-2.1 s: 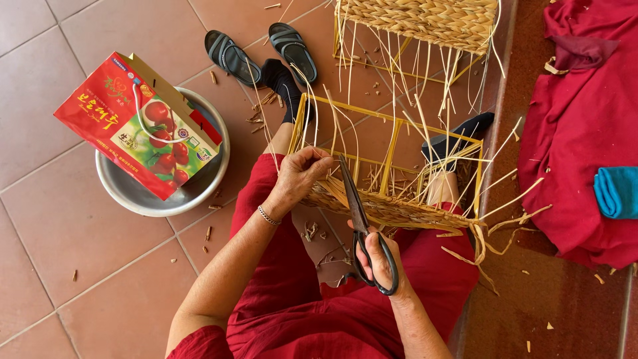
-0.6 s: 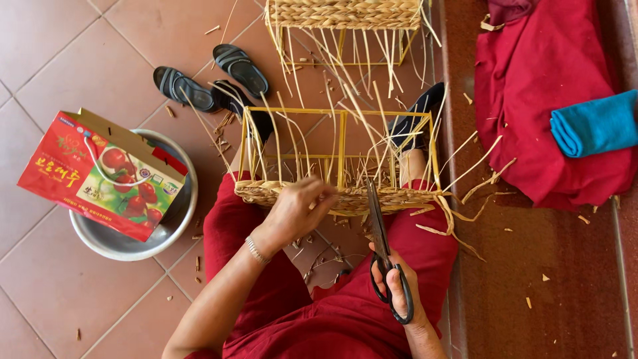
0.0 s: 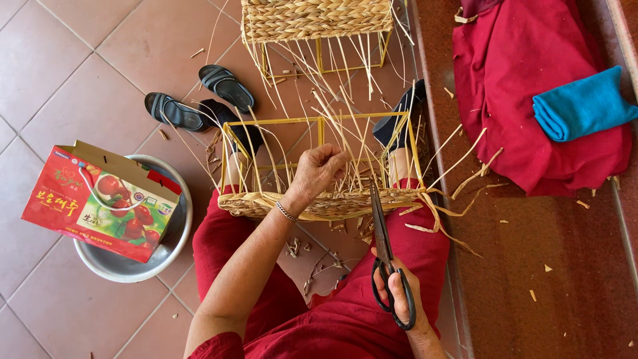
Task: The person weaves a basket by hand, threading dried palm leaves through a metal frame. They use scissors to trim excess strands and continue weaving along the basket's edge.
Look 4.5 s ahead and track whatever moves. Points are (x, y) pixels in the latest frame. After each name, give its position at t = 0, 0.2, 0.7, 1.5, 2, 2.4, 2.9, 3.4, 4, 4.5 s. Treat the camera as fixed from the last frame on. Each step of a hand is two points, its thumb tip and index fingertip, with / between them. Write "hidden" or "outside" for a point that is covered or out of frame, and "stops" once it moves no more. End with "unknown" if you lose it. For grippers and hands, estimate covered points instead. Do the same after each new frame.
black-handled scissors: (386, 260) (382, 257) (364, 241) (364, 232) (473, 250) (520, 277) (522, 270) (531, 276) stops
partly woven basket on yellow metal frame: (321, 170) (320, 169) (321, 167) (321, 168) (317, 167) (308, 167) (311, 161) (308, 155) (311, 145) (313, 152)
large red cloth: (533, 100) (533, 100) (533, 100) (533, 100) (533, 100) (533, 100) (533, 100) (556, 77) (608, 57) (592, 168)
left hand: (345, 154)/(345, 163) (342, 153)/(344, 158) (326, 146)/(333, 149) (323, 145)/(327, 153) (332, 213)/(334, 192) (331, 167)/(329, 169) (330, 181)/(323, 160) (328, 181)/(326, 172) (332, 174)/(333, 167) (335, 177)/(334, 169)
right hand: (397, 272)/(375, 251) (392, 270)/(372, 246) (376, 257)/(357, 230) (372, 237)/(351, 224) (460, 258)/(466, 240) (503, 280)/(536, 276) (512, 248)/(517, 248) (495, 152)/(494, 163) (520, 161)/(532, 161) (514, 142)/(527, 146)

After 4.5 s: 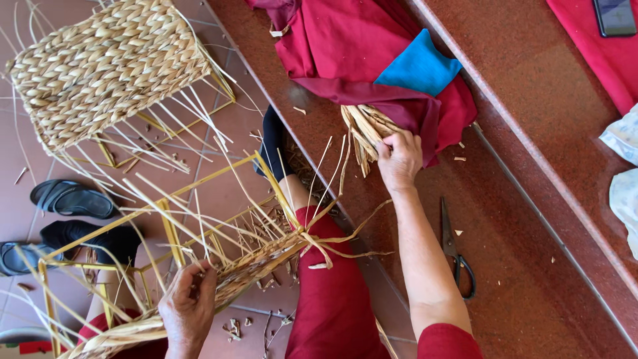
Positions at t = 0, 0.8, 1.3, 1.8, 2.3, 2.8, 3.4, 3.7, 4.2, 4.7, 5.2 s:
black-handled scissors: (451, 250) (451, 250) (451, 250) (451, 250) (451, 250) (451, 250) (451, 250) (449, 255) (449, 252) (416, 311) outside
partly woven basket on yellow metal frame: (177, 254) (176, 271) stops
long thick dried leaf strand: (371, 132) (350, 240) (340, 251) (373, 238) (357, 272) (351, 284) (386, 353) outside outside outside outside
left hand: (212, 271)/(208, 262) (340, 304)/(352, 305) (307, 350)/(298, 326) (347, 303)/(346, 311) (318, 358)/outside (271, 357)/(275, 340) (296, 325)/(304, 309) (309, 337)/(315, 310) (314, 333)/(318, 331) (304, 325)/(308, 321) (299, 326)/(304, 323)
right hand: (376, 140)/(386, 141) (358, 357)/(353, 351) (344, 245)/(328, 233) (368, 236)/(356, 247) (368, 232)/(357, 242) (401, 247)/(384, 249) (425, 356)/outside (430, 283)/(449, 272) (441, 275)/(461, 266) (410, 327)/(415, 295) outside/(350, 342)

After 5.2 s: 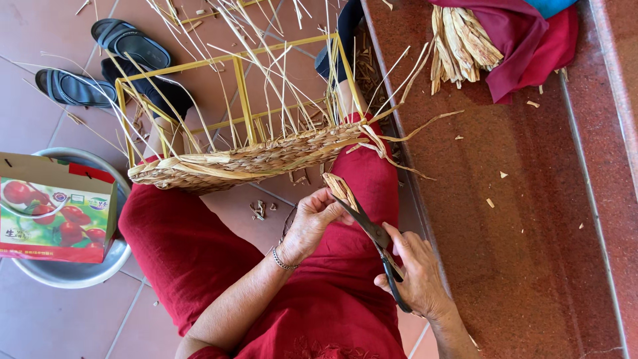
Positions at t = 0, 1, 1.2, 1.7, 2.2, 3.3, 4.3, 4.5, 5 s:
black-handled scissors: (380, 241) (379, 248) (379, 246) (484, 203) (486, 189) (452, 190) stops
partly woven basket on yellow metal frame: (245, 118) (245, 118) (245, 118) (245, 118) (245, 118) (245, 118) (245, 118) (232, 101) (238, 104)
long thick dried leaf strand: (384, 251) (367, 228) (365, 232) (390, 245) (378, 249) (293, 195) (328, 198) (309, 182) (301, 165)
left hand: (342, 202)/(346, 202) (345, 207)/(350, 208) (344, 207)/(350, 209) (328, 196)/(331, 189) (317, 196)/(315, 197) (277, 198)/(284, 189) (242, 182)/(251, 178) (190, 160)/(183, 150) (191, 149)/(173, 130)
right hand: (369, 278)/(389, 223) (366, 272)/(383, 224) (370, 269)/(384, 228) (468, 204)/(493, 195) (458, 199)/(475, 189) (300, 201)/(299, 204) (264, 187)/(264, 183) (251, 159)/(253, 157) (223, 135)/(234, 135)

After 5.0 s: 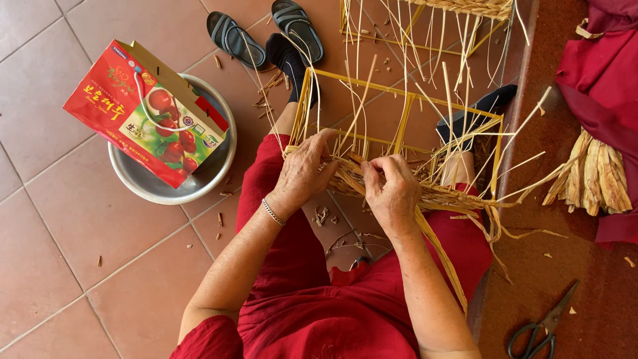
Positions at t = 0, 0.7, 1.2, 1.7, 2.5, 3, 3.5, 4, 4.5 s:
long thick dried leaf strand: (427, 231) (422, 223) (420, 226) (433, 216) (399, 119) (427, 122) (414, 191) (387, 207) (401, 205)
left hand: (335, 163)/(333, 142) (322, 172)/(327, 165) (329, 149)/(336, 137) (336, 167)/(348, 157) (344, 152)/(347, 136) (346, 157)/(346, 142) (346, 161)/(345, 154) (348, 151)/(343, 148) (345, 155)/(348, 152)
right hand: (365, 165)/(374, 169) (337, 160)/(350, 163) (340, 190)/(353, 167) (371, 176)/(374, 167) (366, 154)/(360, 139) (355, 171)/(346, 168) (361, 159)/(377, 162) (397, 213)/(403, 217) (396, 229)/(411, 213)

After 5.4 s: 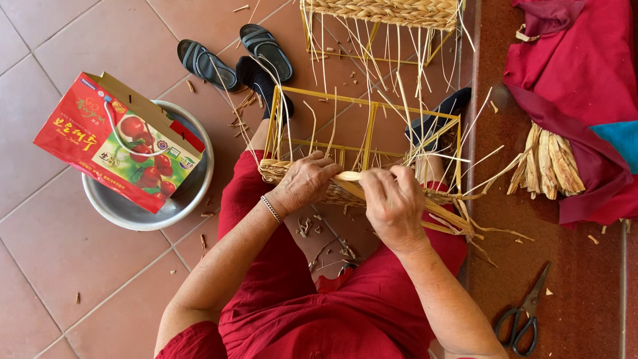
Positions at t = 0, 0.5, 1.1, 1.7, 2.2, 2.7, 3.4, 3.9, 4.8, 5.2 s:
partly woven basket on yellow metal frame: (363, 152) (362, 152) (364, 153) (364, 154) (364, 154) (362, 153) (363, 153) (362, 155) (356, 166) (349, 164)
long thick dried leaf strand: (424, 207) (400, 211) (417, 217) (421, 221) (412, 227) (416, 245) (439, 235) (442, 238) (425, 245) (401, 237)
left hand: (328, 179)/(338, 171) (347, 176)/(343, 166) (323, 192)/(328, 185) (329, 180)/(326, 174) (335, 167)/(330, 164) (337, 172)/(343, 157) (344, 195)/(350, 177) (346, 181)/(345, 171) (342, 184)/(337, 176) (335, 181)/(327, 176)
right hand: (362, 172)/(366, 174) (376, 184)/(374, 190) (336, 169)/(342, 172) (341, 170)/(348, 171) (341, 184)/(352, 190) (344, 207)/(356, 188) (364, 175)/(373, 178) (356, 177)/(370, 182) (449, 216)/(447, 217) (510, 197)/(523, 200)

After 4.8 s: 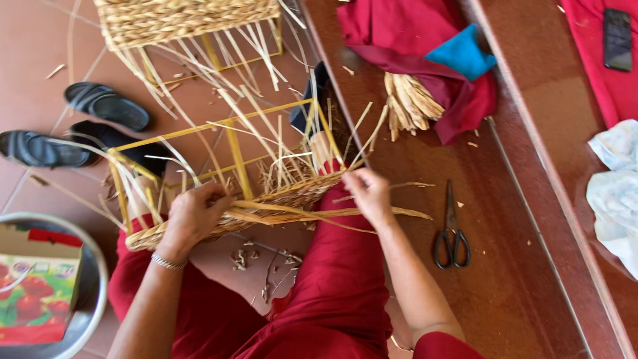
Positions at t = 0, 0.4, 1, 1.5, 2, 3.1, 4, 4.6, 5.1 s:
partly woven basket on yellow metal frame: (237, 175) (234, 176) (234, 176) (238, 176) (242, 167) (240, 161) (243, 163) stops
long thick dried leaf strand: (334, 212) (316, 216) (315, 214) (334, 211) (324, 206) (330, 199) (326, 48) (213, 81) (202, 115)
long twisted dried leaf strand: hidden (392, 121) (404, 156) (461, 195) (396, 171) stops
left hand: (232, 198)/(226, 193) (226, 198)/(219, 197) (226, 196)/(217, 195) (231, 192)/(222, 190) (232, 190)/(223, 187) (232, 181)/(217, 159) (236, 176)/(230, 164) (256, 180)/(248, 194) (245, 203)/(246, 185)
right hand: (344, 176)/(343, 178) (389, 135)/(399, 132) (421, 206)/(422, 207) (529, 257)/(525, 253) (323, 198)/(320, 173) (248, 207)/(253, 191) (247, 175)/(246, 172) (249, 161)/(239, 148) (253, 159)/(248, 141)

